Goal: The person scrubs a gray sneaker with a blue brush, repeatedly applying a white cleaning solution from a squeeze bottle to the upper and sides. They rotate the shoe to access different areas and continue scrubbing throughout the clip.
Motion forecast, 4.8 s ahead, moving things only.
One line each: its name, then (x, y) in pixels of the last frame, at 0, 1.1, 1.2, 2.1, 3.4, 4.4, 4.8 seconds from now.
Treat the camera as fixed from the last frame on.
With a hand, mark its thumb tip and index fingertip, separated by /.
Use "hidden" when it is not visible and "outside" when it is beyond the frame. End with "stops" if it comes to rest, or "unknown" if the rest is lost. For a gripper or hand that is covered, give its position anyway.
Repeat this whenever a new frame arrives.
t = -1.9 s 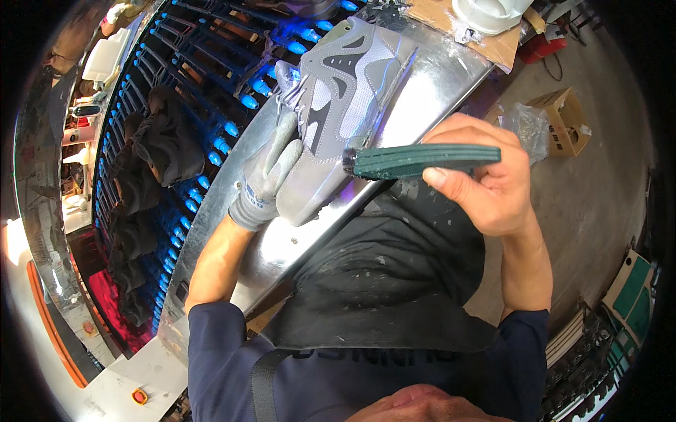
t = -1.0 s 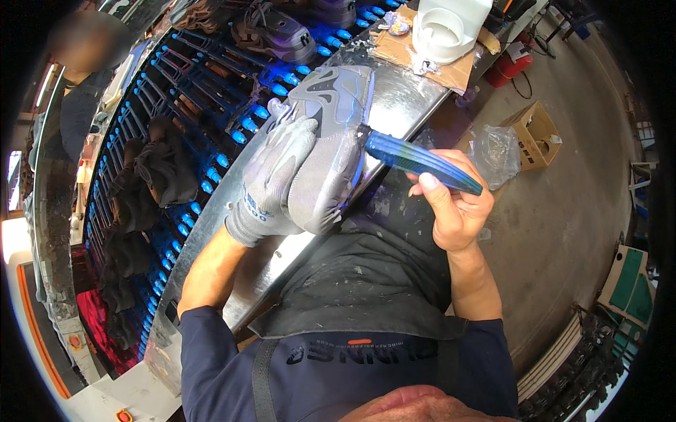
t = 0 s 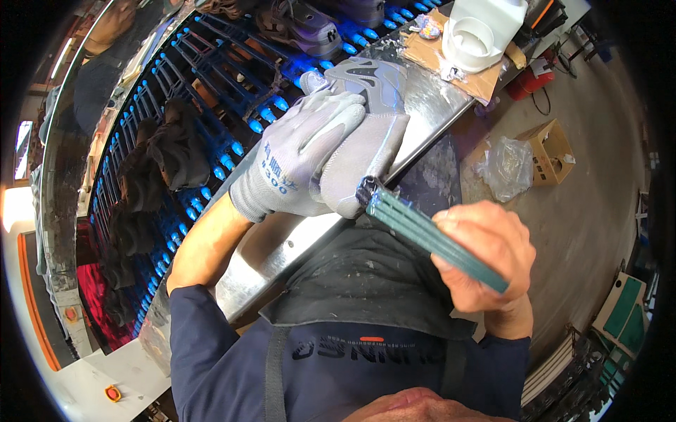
blue scrub brush: (431, 236) (526, 182) (532, 166) (509, 93) (495, 52) (477, 84) (473, 115)
gray sneaker: (361, 132) (445, 96) (451, 88) (307, 97) (357, 122) (356, 132) (356, 131)
left hand: (349, 185)/(363, 109) (403, 127)/(448, 66) (409, 120)/(453, 60) (275, 123)/(295, 89) (315, 135)/(336, 107) (299, 153)/(331, 113) (304, 146)/(335, 108)
right hand: (435, 245)/(445, 222) (540, 187)/(550, 165) (549, 180)/(556, 154) (515, 103)/(509, 97) (509, 54)/(503, 58) (489, 93)/(477, 85) (475, 126)/(480, 110)

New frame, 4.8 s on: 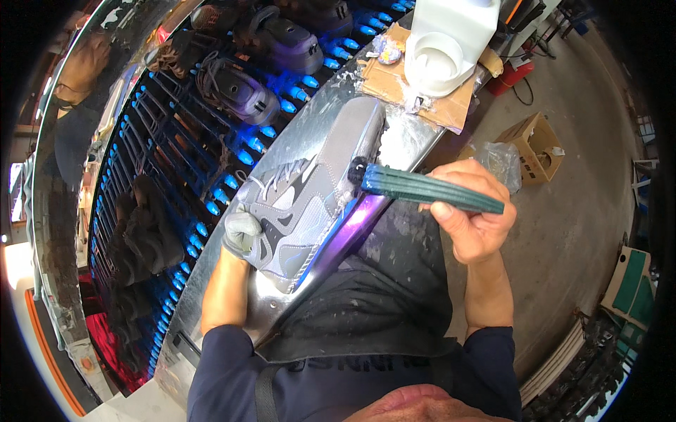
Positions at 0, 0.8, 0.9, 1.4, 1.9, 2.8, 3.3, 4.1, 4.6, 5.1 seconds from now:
blue scrub brush: (426, 188) (432, 187) (421, 203) (400, 219) (380, 248) (389, 213) (385, 241) (390, 258) (419, 232) (412, 231)
gray sneaker: (309, 198) (316, 196) (317, 195) (315, 194) (316, 192) (305, 191) (302, 178) (298, 191) (298, 168) (308, 176)
left hand: (256, 231)/(287, 171) (270, 217)/(301, 164) (272, 217)/(302, 164) (275, 216)/(306, 163) (276, 215)/(307, 159) (271, 201)/(300, 154) (247, 184)/(282, 148) (262, 199)/(281, 139) (257, 170)/(271, 126) (264, 179)/(283, 129)
right hand: (428, 202)/(434, 181) (435, 202)/(437, 186) (426, 216)/(429, 199) (411, 229)/(409, 214) (390, 256)/(388, 241) (405, 226)/(395, 210) (394, 249)/(396, 230) (409, 258)/(397, 249) (417, 251)/(421, 231) (417, 244)/(416, 224)

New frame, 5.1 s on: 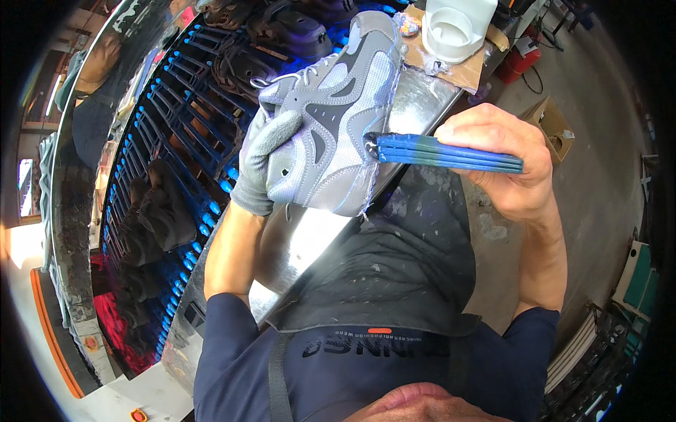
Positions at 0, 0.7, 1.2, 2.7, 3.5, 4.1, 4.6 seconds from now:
blue scrub brush: (444, 153) (462, 126) (477, 152) (513, 114) (423, 91) (418, 100) (423, 84)
gray sneaker: (336, 118) (336, 99) (356, 80) (356, 66) (207, 171) hidden hidden
left hand: (294, 113)/(311, 79) (285, 85)/(304, 59) (303, 67)/(313, 36) (302, 71)/(339, 50) (183, 182)/(194, 162) (181, 112)/(185, 111) (233, 130)/(219, 119)
right hand: (450, 169)/(448, 144) (466, 146)/(465, 125) (487, 160)/(487, 126) (523, 143)/(516, 114) (435, 97)/(423, 97) (432, 102)/(427, 103) (426, 95)/(419, 93)

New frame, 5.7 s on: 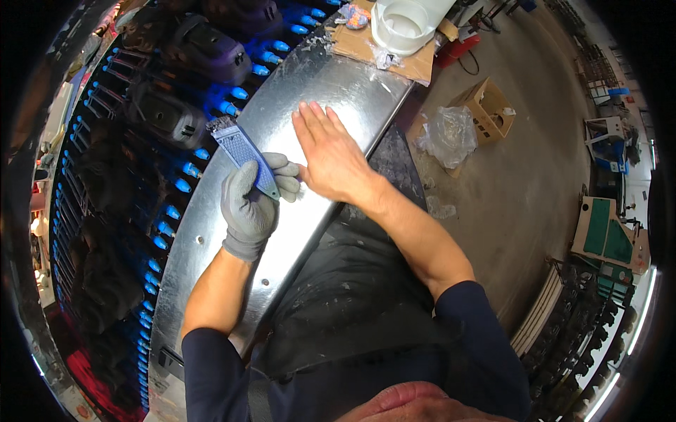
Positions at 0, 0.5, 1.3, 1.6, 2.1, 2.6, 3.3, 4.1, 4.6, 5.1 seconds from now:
blue scrub brush: (244, 156) (257, 154) (240, 149) (221, 166) (231, 155) (252, 144) (266, 139) (289, 135) (343, 102) (386, 61)
gray sneaker: (206, 50) (206, 50) (206, 50) (206, 50) (206, 50) (206, 50) (206, 50) (206, 50) (206, 50) (188, 49)
left hand: (243, 163)/(283, 161) (255, 161)/(291, 162) (236, 154)/(272, 150) (213, 175)/(248, 163) (223, 168)/(258, 158) (248, 151)/(290, 154) (267, 148)/(301, 153) (299, 152)/(316, 151) (336, 163)/(341, 152) (222, 34)/(193, 30)
right hand: (294, 174)/(301, 121) (304, 190)/(298, 141) (293, 173)/(297, 131) (286, 178)/(290, 138) (287, 172)/(296, 127) (443, 164)/(447, 151) (335, 135)/(340, 92) (330, 182)/(313, 144) (357, 116)/(350, 106) (399, 64)/(386, 73)

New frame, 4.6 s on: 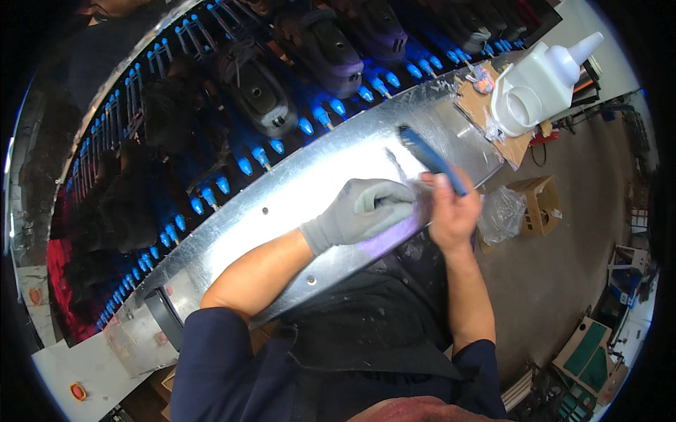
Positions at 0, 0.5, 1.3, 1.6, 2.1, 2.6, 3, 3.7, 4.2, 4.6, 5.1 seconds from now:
blue scrub brush: (431, 159) (476, 133) (500, 141) (503, 139) (522, 149) (549, 125) (525, 106) (535, 109) (537, 136) (468, 193) (463, 205)
gray sneaker: (322, 51) (307, 36) (365, 179) (385, 199) (383, 125) (400, 185) (389, 184) (390, 183) (375, 175) (367, 172) (382, 169)
left hand: (403, 211)/(410, 202) (348, 38)/(322, 19) (323, 225)/(329, 141) (435, 273)/(462, 219) (438, 162)/(431, 73) (407, 240)/(419, 176) (378, 236)/(386, 182) (383, 229)/(390, 184) (348, 202)/(351, 161) (361, 186)/(363, 158) (374, 190)/(381, 167)
right hand: (437, 177)/(435, 165) (486, 141)/(472, 143) (513, 151)/(500, 145) (512, 151)/(503, 145) (536, 160)/(526, 155) (549, 123)/(547, 127) (525, 109)/(531, 110) (536, 108)/(536, 114) (540, 141)/(533, 136) (476, 200)/(468, 193) (460, 214)/(466, 201)

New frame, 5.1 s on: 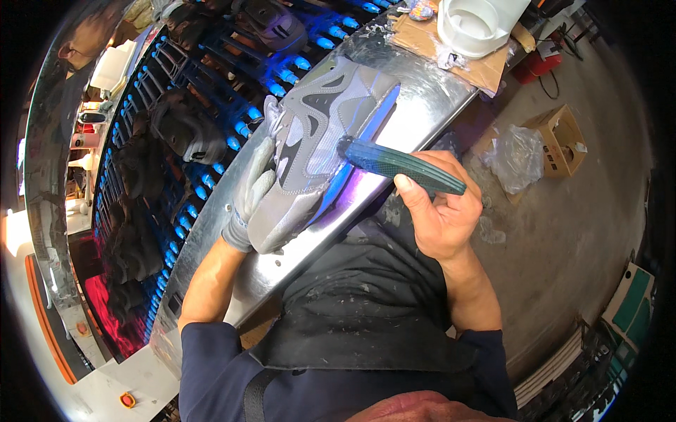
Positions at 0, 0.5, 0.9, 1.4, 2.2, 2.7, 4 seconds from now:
blue scrub brush: (401, 165) (422, 140) (431, 118) (421, 105) (435, 90) (428, 136) (440, 149)
gray sneaker: (317, 148) (322, 146) (328, 154) (307, 165) (306, 172) (308, 172) (345, 127)
left hand: (296, 176)/(310, 147) (298, 176)/(307, 147) (286, 186)/(284, 153) (273, 179)/(289, 163) (257, 219)/(260, 181) (257, 213)/(259, 180) (306, 165)/(300, 132)
right hand: (400, 177)/(406, 158) (419, 152)/(426, 139) (429, 130)/(434, 118) (430, 118)/(420, 112) (444, 94)/(437, 97) (431, 146)/(433, 129) (442, 162)/(441, 147)

